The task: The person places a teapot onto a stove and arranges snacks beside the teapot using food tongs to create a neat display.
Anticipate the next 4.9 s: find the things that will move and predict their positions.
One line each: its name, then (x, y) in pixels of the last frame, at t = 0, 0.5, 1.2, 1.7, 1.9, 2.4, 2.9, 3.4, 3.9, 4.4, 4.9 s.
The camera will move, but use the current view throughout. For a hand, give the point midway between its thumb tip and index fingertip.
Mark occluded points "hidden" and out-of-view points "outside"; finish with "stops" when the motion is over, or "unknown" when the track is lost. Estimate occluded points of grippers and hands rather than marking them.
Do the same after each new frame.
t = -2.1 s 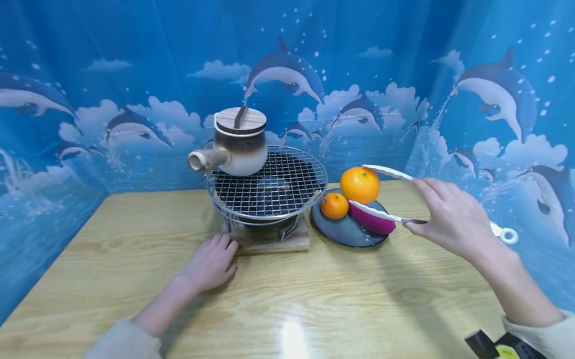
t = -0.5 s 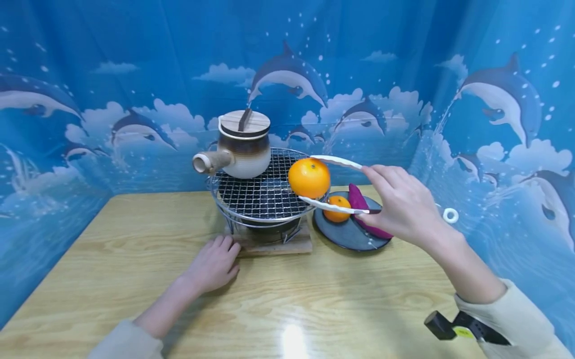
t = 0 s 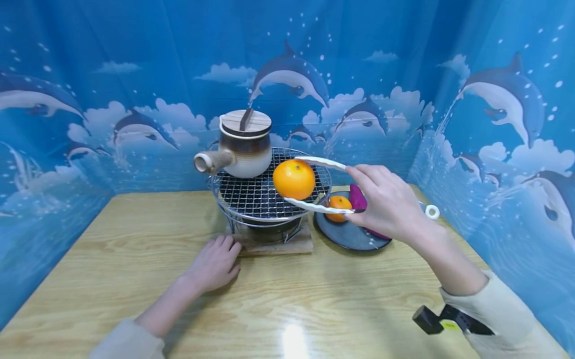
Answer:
white food tongs: (349, 191) (329, 190) (310, 192) (301, 191) (297, 190) (293, 190) (289, 190) (289, 190) (288, 192) (288, 193) (293, 194)
orange: (294, 179) (276, 181) (257, 185) (249, 187) (246, 186) (243, 185) stops
right hand: (344, 193) (325, 191) (306, 193) (297, 192) (294, 191) (289, 191) (285, 192) (285, 192) (284, 194) (285, 194) (290, 195)

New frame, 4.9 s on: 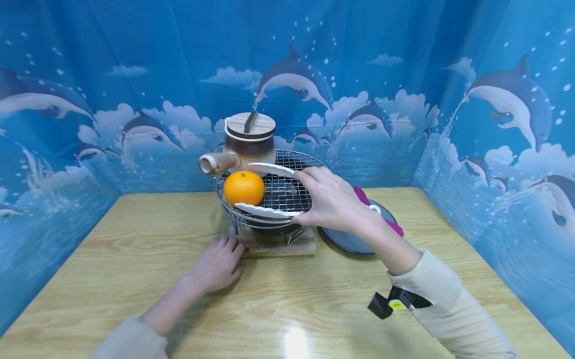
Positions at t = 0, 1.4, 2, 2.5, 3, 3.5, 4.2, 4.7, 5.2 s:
white food tongs: (296, 195) (352, 197) (371, 198) (381, 201) (391, 204) (394, 211) (390, 223) (380, 225) (375, 224)
right hand: (293, 196) (346, 197) (365, 200) (376, 202) (385, 207) (388, 212) (381, 223) (375, 224) (371, 225)

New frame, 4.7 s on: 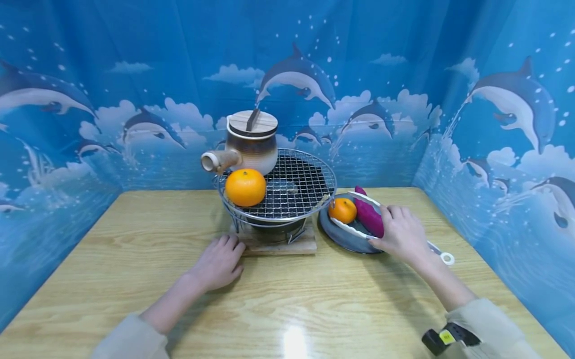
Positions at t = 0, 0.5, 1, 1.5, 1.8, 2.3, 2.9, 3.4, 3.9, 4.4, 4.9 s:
white food tongs: (381, 224) (377, 224) (374, 223) (374, 223) (374, 224) (374, 224) (376, 223) (385, 221) (392, 216) (399, 213) (402, 210)
orange: (342, 211) (342, 211) (342, 211) (342, 211) (342, 211) (342, 211) (343, 209) (348, 205) (354, 198) (359, 194) (361, 191)
right hand: (376, 224) (372, 225) (369, 226) (369, 227) (371, 227) (371, 228) (373, 227) (380, 223) (388, 217) (395, 213) (398, 210)

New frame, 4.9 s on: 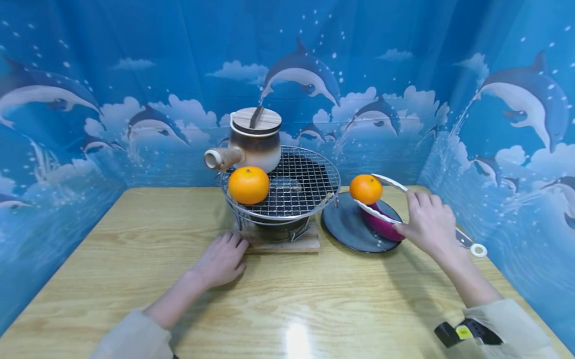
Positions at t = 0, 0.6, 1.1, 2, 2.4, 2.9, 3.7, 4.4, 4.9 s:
white food tongs: (407, 209) (412, 207) (415, 204) (420, 200) (420, 199) (416, 197) (407, 197) (397, 197) (382, 201)
orange: (366, 189) (368, 186) (371, 182) (374, 178) (372, 176) (365, 175) (353, 176) (338, 178) (323, 185)
right hand: (403, 209) (408, 207) (411, 204) (416, 201) (415, 200) (411, 198) (403, 201) (390, 202) (376, 205)

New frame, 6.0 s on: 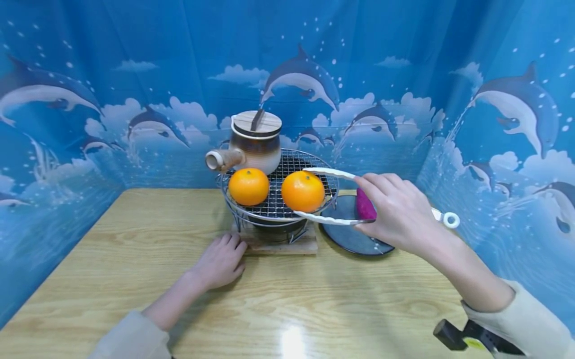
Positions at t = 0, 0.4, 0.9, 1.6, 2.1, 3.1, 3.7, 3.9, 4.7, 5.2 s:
white food tongs: (358, 200) (349, 201) (346, 201) (345, 200) (344, 200) (343, 201) (350, 202) (356, 202) (388, 206) (402, 211)
orange: (303, 192) (296, 195) (294, 196) (293, 196) stops
right hand: (354, 205) (347, 205) (345, 205) (343, 204) (342, 205) (341, 206) (349, 206) (355, 206) (384, 209) (397, 213)

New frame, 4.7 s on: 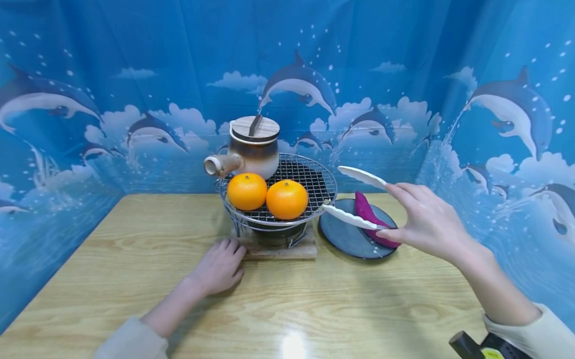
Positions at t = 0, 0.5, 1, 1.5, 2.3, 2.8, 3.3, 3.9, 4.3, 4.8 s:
white food tongs: (385, 208) (399, 214) (404, 228) (410, 236) (415, 243) stops
right hand: (381, 211) (395, 215) (398, 229) (404, 236) (407, 243) (411, 248) stops

